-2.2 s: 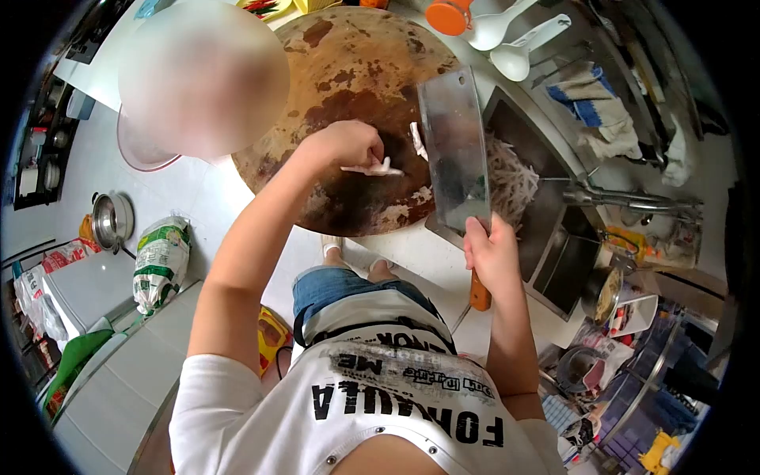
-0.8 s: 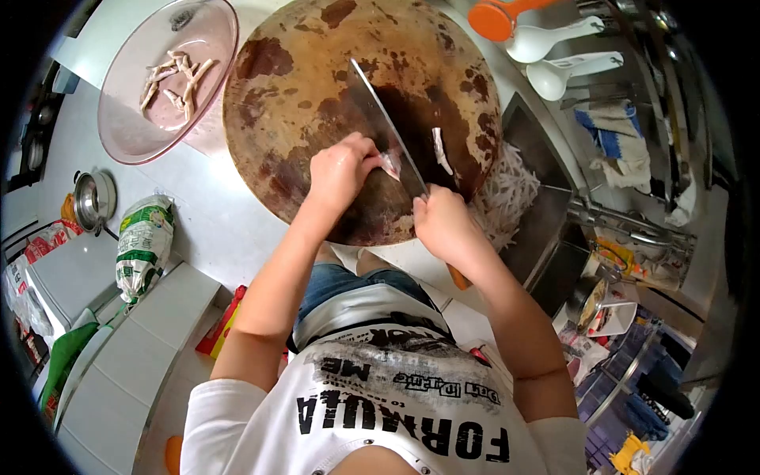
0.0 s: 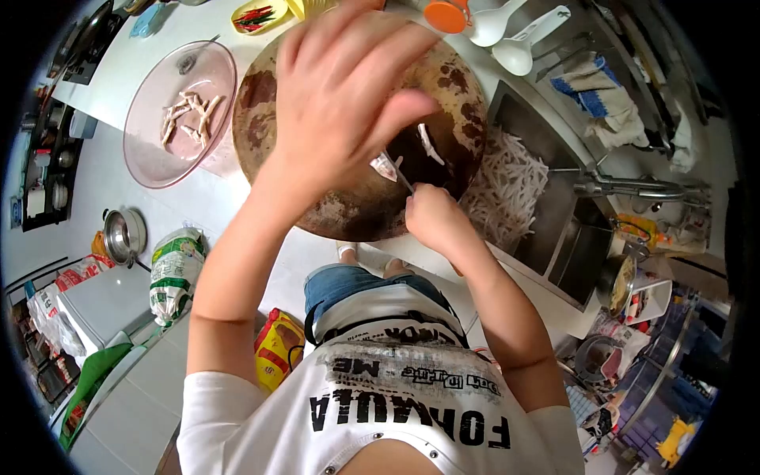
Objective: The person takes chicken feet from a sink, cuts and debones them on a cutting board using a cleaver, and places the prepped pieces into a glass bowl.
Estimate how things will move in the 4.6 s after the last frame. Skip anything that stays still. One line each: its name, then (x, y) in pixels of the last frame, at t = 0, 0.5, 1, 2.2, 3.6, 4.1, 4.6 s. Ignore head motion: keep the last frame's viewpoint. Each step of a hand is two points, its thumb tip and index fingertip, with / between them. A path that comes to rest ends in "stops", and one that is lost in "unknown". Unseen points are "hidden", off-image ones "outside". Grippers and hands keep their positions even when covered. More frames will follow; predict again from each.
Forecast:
cleaver with wooden handle: (397, 171) (358, 102) (366, 118) (378, 142) (480, 159) (484, 169) (484, 176)
partly cut chicken foot: (385, 167) (385, 167) (377, 151) (371, 156) (417, 162) (422, 155) (428, 160)
left hand: (424, 120)/(414, 62) (448, 151)/(454, 99) (366, 155)/(365, 148) (353, 162)/(360, 155) (389, 155)/(390, 136) (404, 163)/(409, 146) (420, 161)/(421, 144)
right hand: (412, 203)/(415, 208) (411, 200)/(417, 206) (404, 178)/(406, 181) (413, 193)/(422, 199) (488, 196)/(486, 205) (491, 203)/(489, 212) (490, 210)/(486, 217)

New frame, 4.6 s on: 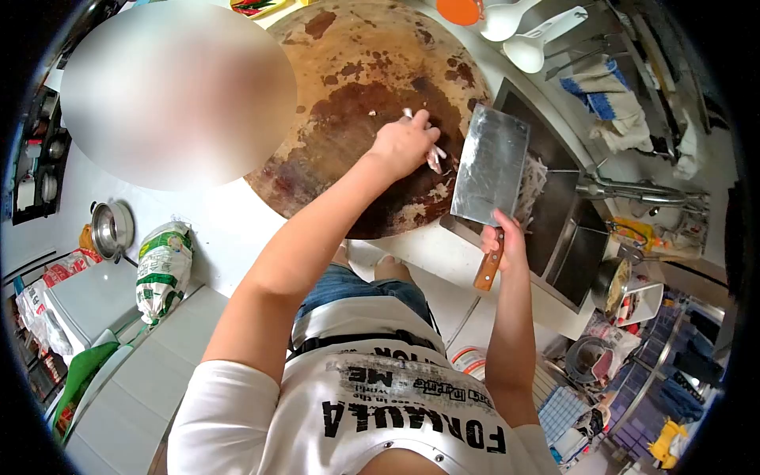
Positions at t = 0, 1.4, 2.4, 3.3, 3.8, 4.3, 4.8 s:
cleaver with wooden handle: (490, 173) (291, 104) (294, 105) (302, 108) (495, 142) (538, 184) (524, 194)
left hand: (425, 156)/(427, 138) (277, 121)/(282, 124) (284, 122)/(286, 125) (282, 126)/(288, 123) (487, 162)/(483, 157) (522, 197)/(517, 192) (480, 224)/(476, 217)
right hand: (496, 209)/(492, 216) (371, 116)/(376, 111) (458, 157)/(455, 154) (585, 218)/(584, 219) (494, 234)/(492, 230) (520, 231)/(522, 223) (526, 244)/(527, 237)

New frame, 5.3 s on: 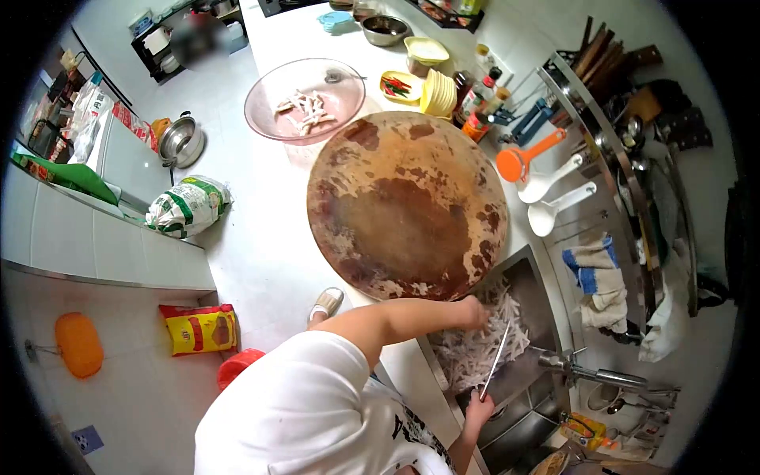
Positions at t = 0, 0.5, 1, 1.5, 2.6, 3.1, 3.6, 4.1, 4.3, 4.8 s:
cleaver with wooden handle: (495, 362) (472, 264) (441, 209) (428, 198) (444, 204) (444, 210) (441, 216) (452, 222) (450, 230) (430, 228)
chicken foot: (481, 323) (407, 226) (410, 222) (413, 225) (414, 220) (404, 227) (403, 222) (407, 237) stops
left hand: (474, 328)/(482, 317) (392, 209)/(408, 206) (409, 222)/(395, 221) (407, 224)/(397, 220) (407, 222)/(397, 218) (404, 215)/(409, 214) (394, 217)/(397, 208) (397, 239)/(384, 245) (404, 225)/(388, 227) (401, 240)/(390, 240)
right hand: (475, 391)/(477, 400) (461, 319)/(483, 307) (427, 260)/(438, 248) (421, 249)/(435, 239) (427, 250)/(439, 243) (428, 253)/(437, 247) (426, 262)/(437, 254) (432, 267)/(446, 258) (432, 276)/(445, 267) (407, 276)/(423, 265)

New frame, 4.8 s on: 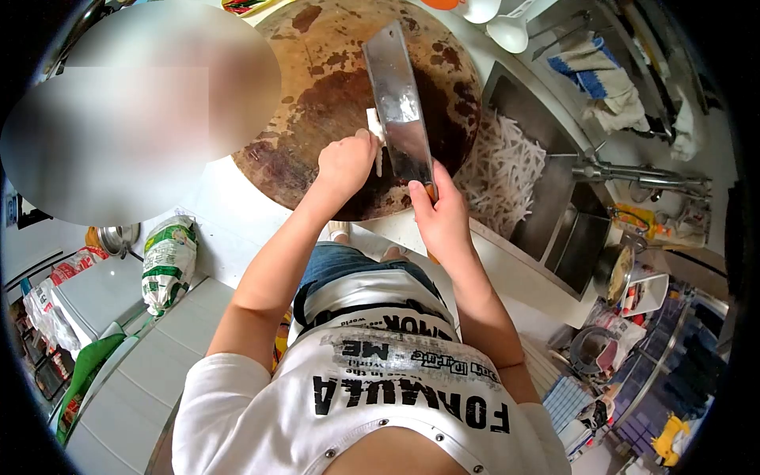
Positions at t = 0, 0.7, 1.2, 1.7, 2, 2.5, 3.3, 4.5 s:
cleaver with wooden handle: (400, 113) (395, 121) (374, 92) (368, 116) (376, 102) (400, 77) (414, 117) (383, 127)
chicken foot: (376, 134) (377, 131) (377, 129) (376, 127) (375, 135) (393, 109) (371, 136) (371, 141)
left hand: (373, 140)/(360, 148) (376, 139)/(361, 146) (376, 142)/(362, 148) (370, 144)/(358, 149) (376, 146)/(363, 146) (388, 127)/(374, 126) (365, 149)/(349, 157) (364, 131)/(363, 126)
right hand: (413, 182)/(419, 157) (418, 188)/(419, 171) (405, 158)/(406, 152) (400, 163)/(402, 161) (406, 170)/(406, 172) (426, 154)/(421, 151) (425, 181)/(424, 178) (397, 195)/(398, 175)

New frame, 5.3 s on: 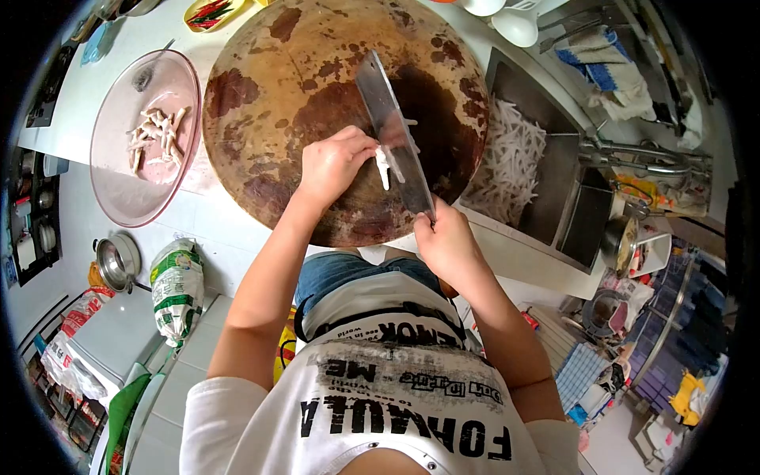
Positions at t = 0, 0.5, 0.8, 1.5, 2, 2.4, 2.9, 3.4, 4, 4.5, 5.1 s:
cleaver with wooden handle: (397, 140) (371, 116) (373, 118) (399, 150) (335, 95) (366, 104) (339, 93) (365, 111) (497, 137) (450, 172) (251, 117)
chicken foot: (382, 164) (385, 159) (394, 198) (394, 198) (394, 198) (374, 159) (363, 138) (357, 130) (383, 102) (381, 132) (250, 134)
chicken foot strip: (412, 133) (412, 133) (412, 133) (412, 133) (412, 133) (412, 133) (412, 133) (412, 133) (412, 133) (412, 178) (219, 193)
left hand: (372, 151)/(372, 147) (372, 149)/(371, 145) (330, 32)/outside (471, 139)/(464, 78) (461, 122)/(450, 73) (373, 150)/(368, 144) (357, 135)/(355, 127) (349, 129)/(348, 121) (385, 108)/(377, 93) (389, 136)/(370, 101) (232, 108)/(236, 87)
right hand: (421, 215)/(414, 200) (402, 195)/(410, 194) (405, 195)/(412, 197) (413, 199)/(415, 198) (396, 187)/(397, 182) (402, 176)/(407, 183) (390, 167)/(395, 179) (415, 178)/(418, 189) (506, 203)/(511, 219) (459, 219)/(468, 238) (287, 181)/(302, 191)

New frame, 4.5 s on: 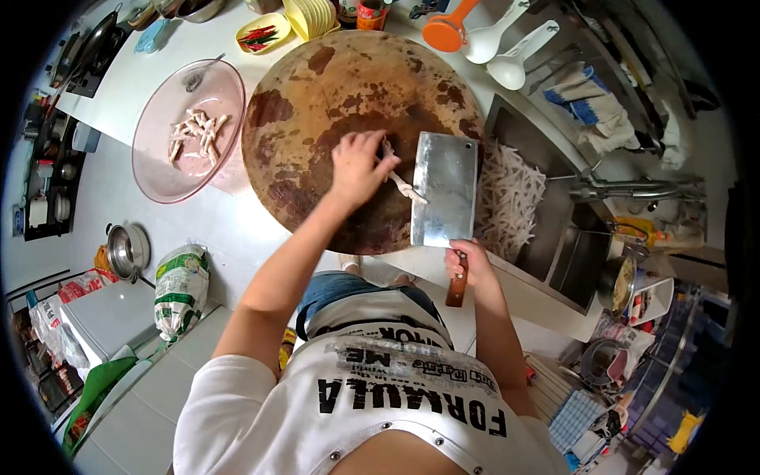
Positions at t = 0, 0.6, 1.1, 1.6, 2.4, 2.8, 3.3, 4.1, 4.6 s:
cleaver with wooden handle: (445, 197) (290, 123) (410, 110) (574, 240) (583, 240) (573, 227) (465, 167) (446, 175) (465, 172)
chicken foot: (388, 157) (285, 140) (200, 124) hidden hidden hidden hidden hidden hidden
chicken foot strip: (407, 190) (258, 167) hidden hidden hidden hidden hidden hidden hidden
chicken foot: hidden hidden hidden hidden (542, 198) (523, 196) (410, 172) (416, 177) (413, 191)
left hand: (394, 160)/(381, 130) (274, 116)/(280, 101) (188, 102)/(190, 98) (493, 226)/(490, 221) (549, 202)/(541, 195) (518, 198)/(517, 191) (384, 152)/(375, 133) (410, 184)/(402, 180) (416, 177)/(407, 170)
right hand: (450, 240)/(458, 257) (309, 176)/(319, 185) (421, 172)/(424, 182) (556, 279)/(567, 271) (570, 280)/(570, 274) (564, 273)/(564, 267) (477, 228)/(473, 225) (459, 230)/(457, 231) (469, 226)/(468, 227)

